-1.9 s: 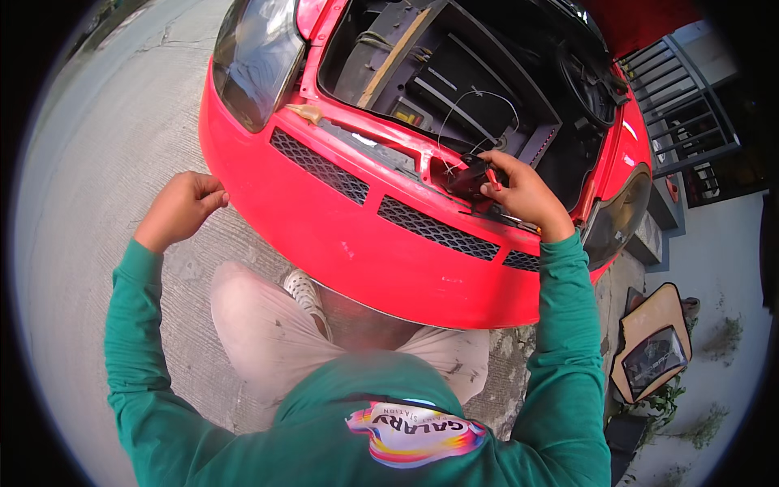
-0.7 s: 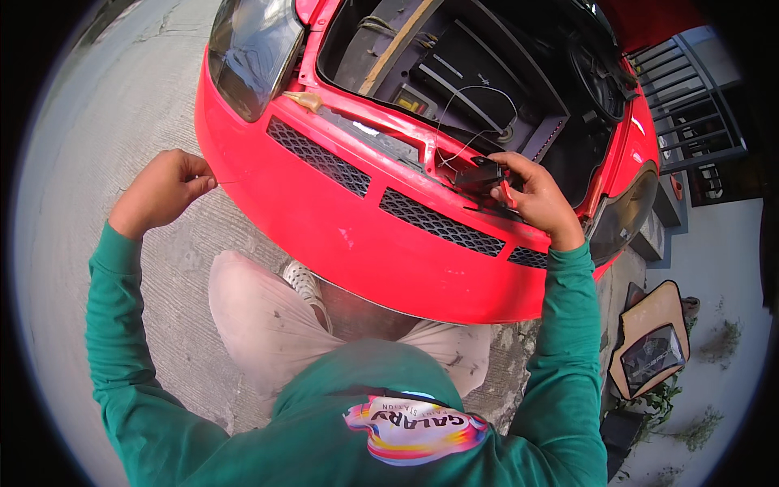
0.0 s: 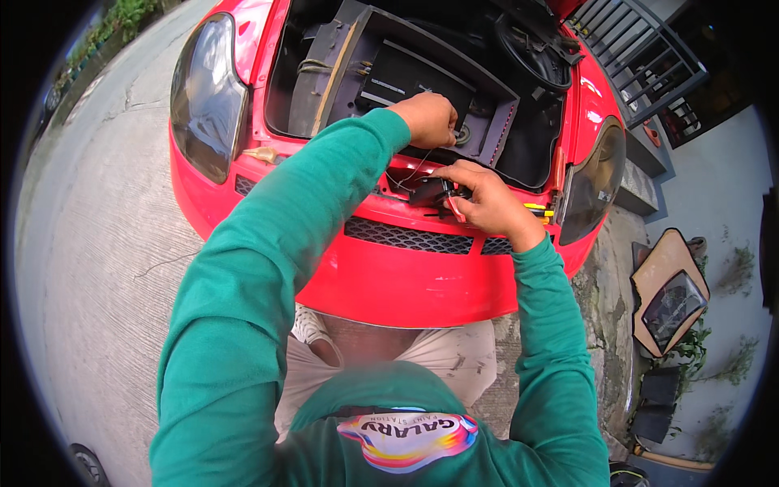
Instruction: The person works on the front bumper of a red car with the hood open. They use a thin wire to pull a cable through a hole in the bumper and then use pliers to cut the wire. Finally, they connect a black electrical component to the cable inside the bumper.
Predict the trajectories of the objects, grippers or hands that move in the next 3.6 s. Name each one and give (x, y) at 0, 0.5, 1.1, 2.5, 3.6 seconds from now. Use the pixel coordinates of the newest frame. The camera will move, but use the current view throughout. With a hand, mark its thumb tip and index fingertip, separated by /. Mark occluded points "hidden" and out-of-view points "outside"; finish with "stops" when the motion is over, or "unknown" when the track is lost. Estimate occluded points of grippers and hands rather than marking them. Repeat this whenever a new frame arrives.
black hood latch assembly: (433, 191) (431, 191) (432, 192) (465, 162) (440, 190)
long thin dark wire: (185, 256) (185, 256) (185, 256) (185, 256) (232, 225)
thin silver cable: (422, 161) (397, 138) (418, 148) (403, 92) (419, 106)
left hand: (450, 152)/(441, 139) (413, 117)/(423, 110) (415, 101)/(424, 104) (439, 138)/(445, 146) (244, 229)/(249, 216)
right hand: (450, 200)/(433, 175) (450, 201)/(434, 177) (451, 200)/(434, 176) (484, 171)/(470, 143) (460, 199)/(436, 170)

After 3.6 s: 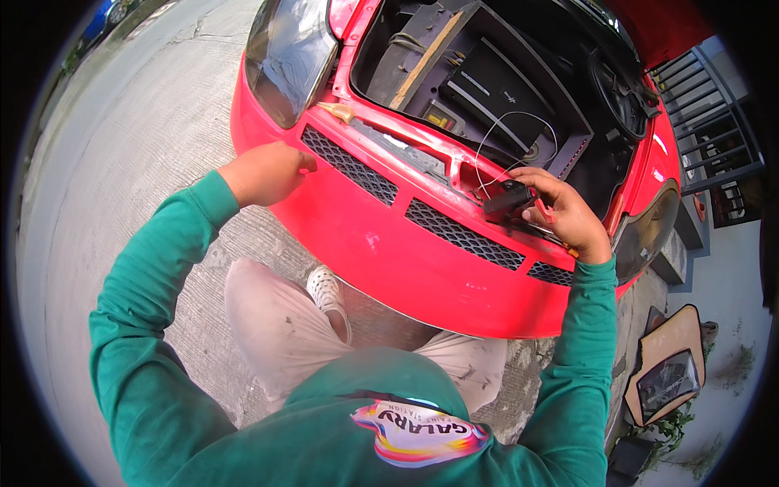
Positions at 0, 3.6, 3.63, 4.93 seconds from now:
black hood latch assembly: (509, 201) (501, 204) (503, 202) (488, 200)
long thin dark wire: (304, 173) (301, 188) (301, 188) (308, 186)
thin silver cable: (511, 113) hidden hidden (463, 182)
left hand: (300, 181)/(308, 170) (281, 164)/(295, 152) (280, 164)/(294, 153) (280, 170)/(287, 155)
right hand: (525, 216)/(510, 181) (491, 183)/(480, 173) (491, 184)/(481, 174) (473, 200)/(464, 197)

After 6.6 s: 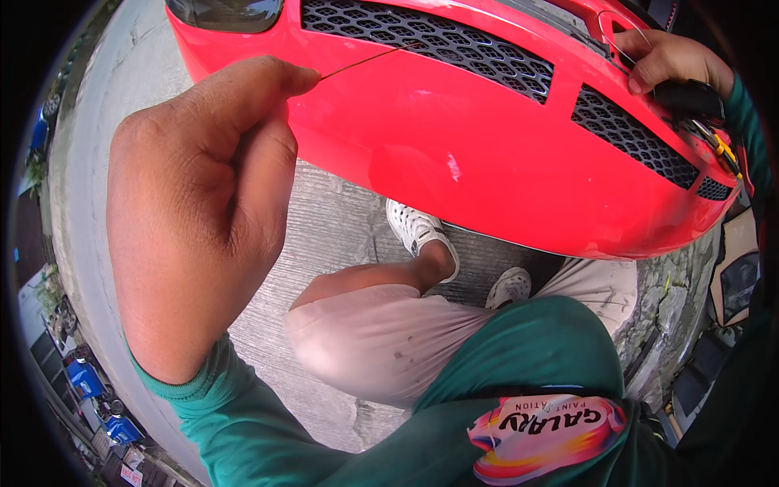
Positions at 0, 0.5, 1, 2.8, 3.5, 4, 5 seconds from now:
long thin dark wire: (321, 78) (261, 66) (265, 38) hidden hidden (47, 202) (229, 318)
thin silver cable: (602, 27) (620, 52) hidden (629, 52) hidden hidden hidden
left hand: (258, 109)/(289, 82) (239, 64)/(265, 46) (212, 52)/(226, 41) unknown
right hand: (641, 92)/(605, 72) (634, 83)/(603, 73) (634, 72)/(604, 66) (661, 49)/(638, 45) (558, 16)/outside (402, 30)/(372, 34) (373, 44)/(365, 32)

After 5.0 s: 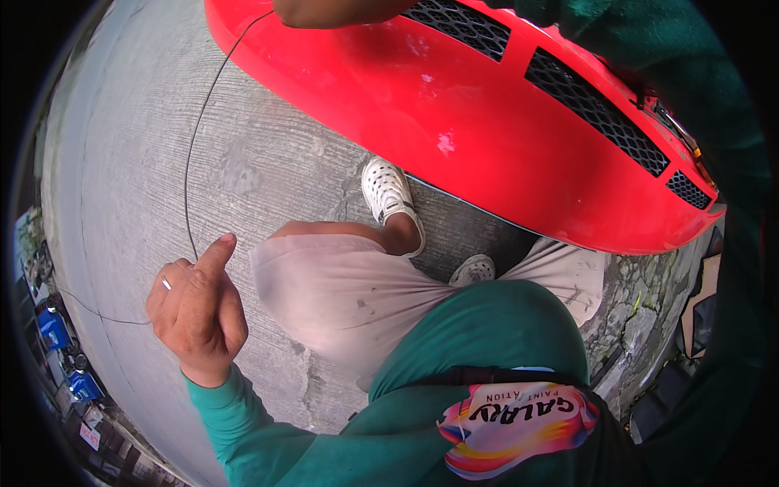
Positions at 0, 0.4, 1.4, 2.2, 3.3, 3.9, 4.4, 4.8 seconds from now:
long thin dark wire: (187, 207) (195, 131) (167, 69) (145, 43) hidden hidden hidden hidden
thin silver cable: hidden hidden hidden (380, 27) hidden hidden hidden outside
left hand: (213, 278)/(223, 232) (221, 231)/(207, 189) (246, 39)/(297, 25) (245, 51)/(286, 32) (265, 30)/(301, 21) (289, 25)/(324, 25) (296, 32)/(330, 31) (299, 34)/(346, 31)
right hand: (363, 5)/outside (327, 19)/(321, 12) (371, 99)/(364, 51) (376, 27)/(358, 38) (392, 18)/(366, 43) (399, 8)/(386, 39) (404, 23)/(386, 54) (438, 11)/(427, 76)

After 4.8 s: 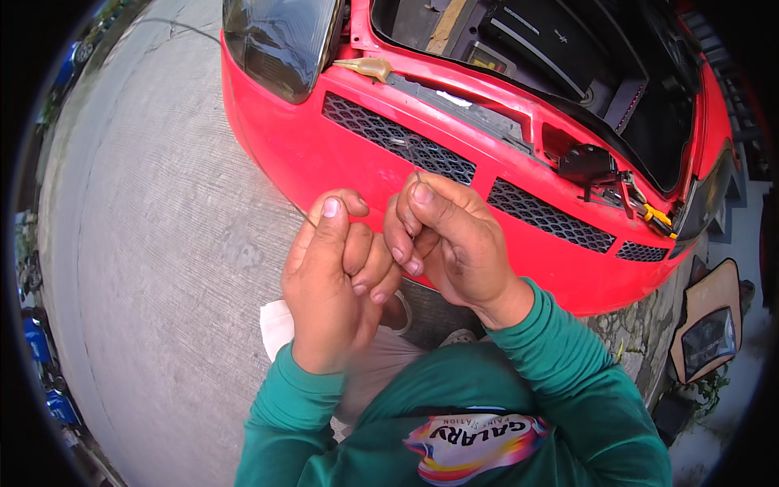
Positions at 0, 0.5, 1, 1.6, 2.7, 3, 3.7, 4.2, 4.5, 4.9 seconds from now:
long thin dark wire: (217, 41) (114, 242) (113, 241) (155, 283) (266, 391) (262, 411) (217, 363) (229, 345) (238, 364) (247, 361)
thin silver cable: (411, 155) (326, 196) (343, 169) (360, 177) (357, 193) (354, 202) (352, 208) (363, 214) (356, 212) (365, 212)
yellow and black long-nose pliers: (651, 213) (651, 213) (651, 213) (651, 213) (651, 213) (651, 213) (642, 207) (659, 211) (545, 284) (404, 308)
left hand: (325, 180)/(358, 181) (161, 287)/(180, 272) (164, 300)/(183, 281) (235, 291)/(255, 285) (333, 372)/(390, 366) (364, 308)/(320, 258) (330, 294)/(297, 251) (311, 274)/(314, 263) (308, 274)/(310, 267) (321, 281)/(320, 269)
right hand: (422, 179)/(413, 227) (321, 271)/(308, 255) (301, 230)/(280, 210) (310, 243)/(306, 242) (345, 303)/(331, 293) (335, 302)/(327, 284) (656, 232)/(655, 193) (669, 224)/(673, 208) (542, 319)/(527, 290) (413, 342)/(396, 325)

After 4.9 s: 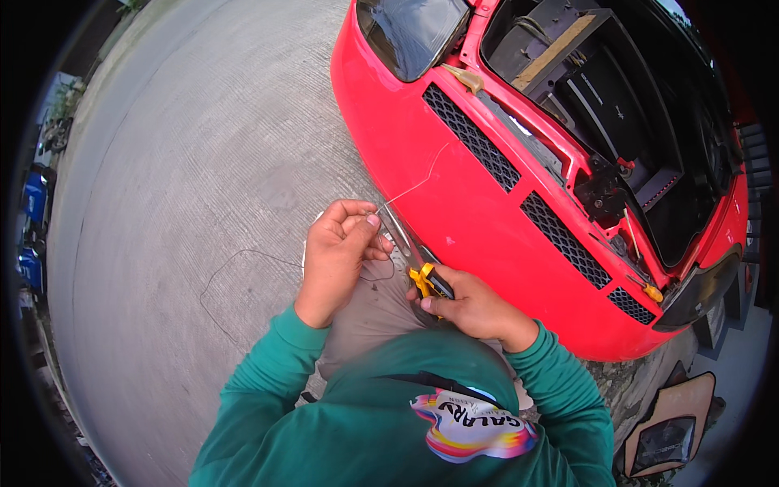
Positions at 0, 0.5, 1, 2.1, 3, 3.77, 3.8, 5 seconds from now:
long thin dark wire: (274, 258) (275, 253) (269, 258) (270, 241) (264, 227) (286, 234) (286, 234) (280, 223)
thin silver cable: (428, 178) (426, 179) (420, 178) (408, 175) (427, 182) stops
yellow and black long-nose pliers: (421, 275) (394, 228) (382, 227) (367, 218) (435, 272) (431, 279) (431, 280) (414, 221)
left hand: (372, 216)/(374, 208) (374, 225)/(371, 216) (363, 224)/(358, 214) (347, 213)/(343, 208) (368, 221)/(360, 210) (371, 221)/(369, 215) (372, 221)/(369, 215) (389, 214)/(388, 207)
right hand: (421, 303)/(411, 285) (407, 259)/(407, 212) (398, 256)/(394, 214) (374, 240)/(377, 220) (427, 301)/(429, 263) (430, 304)/(419, 280) (430, 305)/(416, 281) (401, 248)/(387, 225)

